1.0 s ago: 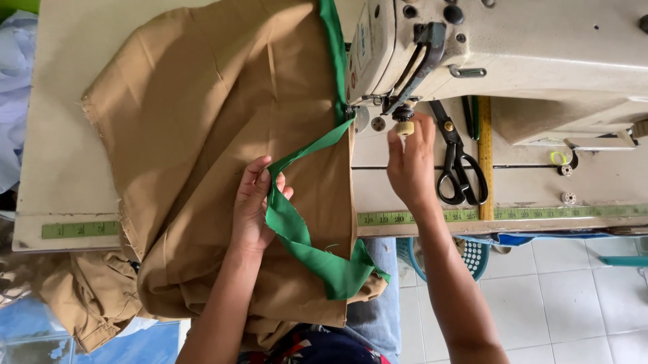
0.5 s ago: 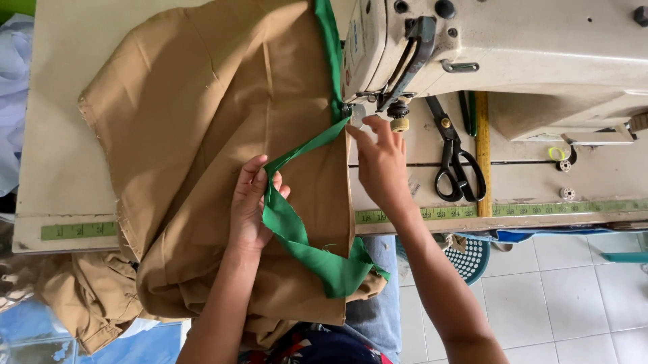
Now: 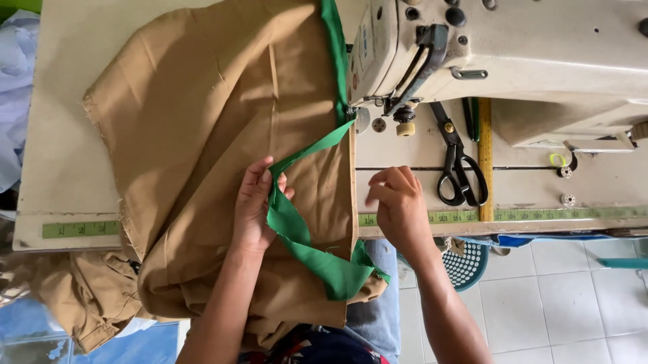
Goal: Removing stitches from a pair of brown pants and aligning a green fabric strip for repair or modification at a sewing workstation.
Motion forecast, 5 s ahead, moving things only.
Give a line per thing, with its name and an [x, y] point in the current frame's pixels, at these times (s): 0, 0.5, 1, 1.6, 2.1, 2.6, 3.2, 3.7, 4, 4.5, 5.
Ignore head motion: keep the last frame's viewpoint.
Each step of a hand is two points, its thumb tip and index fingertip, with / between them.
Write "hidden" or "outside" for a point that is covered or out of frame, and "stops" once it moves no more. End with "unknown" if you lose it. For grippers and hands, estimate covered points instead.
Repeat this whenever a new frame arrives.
green fabric strip: [276, 174] [278, 176] [278, 176] [279, 178] [280, 176] [282, 177] [353, 190] [361, 192] [361, 189] [365, 188] [367, 181]
brown pants: [230, 153] [230, 153] [230, 153] [230, 153] [230, 153] [232, 154] [240, 154] stops
left hand: [270, 173]/[271, 161] [272, 174]/[273, 162] [272, 175]/[273, 162] [272, 175]/[275, 163] [273, 176]/[275, 162] [275, 176]/[276, 163] [350, 241]/[339, 207] [367, 246]/[348, 206] [364, 245]/[345, 205] [371, 244]/[347, 200] [358, 204]/[372, 178]
right hand: [386, 194]/[371, 208] [358, 184]/[363, 184] [370, 217]/[360, 197] [373, 207]/[376, 211] [397, 204]/[399, 203] [353, 213]/[368, 185] [376, 253]/[369, 243] [386, 233]/[387, 217] [377, 221]/[368, 210] [376, 222]/[371, 212] [389, 224]/[371, 209]

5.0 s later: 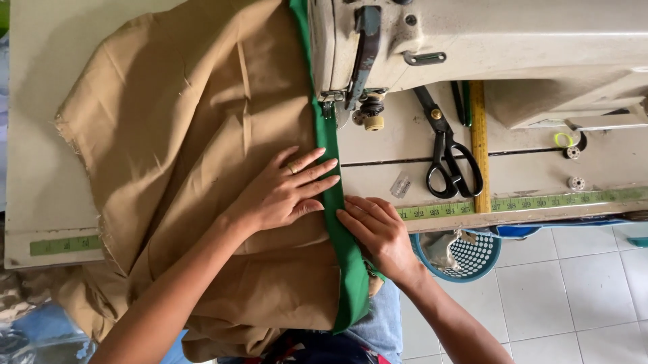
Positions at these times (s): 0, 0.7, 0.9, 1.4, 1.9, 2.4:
green fabric strip: [331, 184] [328, 175] [327, 172] [325, 168] [324, 150] [321, 134]
brown pants: [204, 159] [203, 154] [202, 152] [201, 151] [203, 140] [198, 123]
left hand: [325, 208]/[341, 179] [324, 214]/[338, 186] [319, 221]/[338, 191] [316, 214]/[333, 189] [317, 188]/[334, 167] [313, 160]/[328, 143]
right hand: [351, 231]/[336, 214] [347, 222]/[332, 210] [346, 224]/[332, 210] [343, 220]/[331, 205] [348, 195]/[330, 186] [343, 176]/[327, 171]

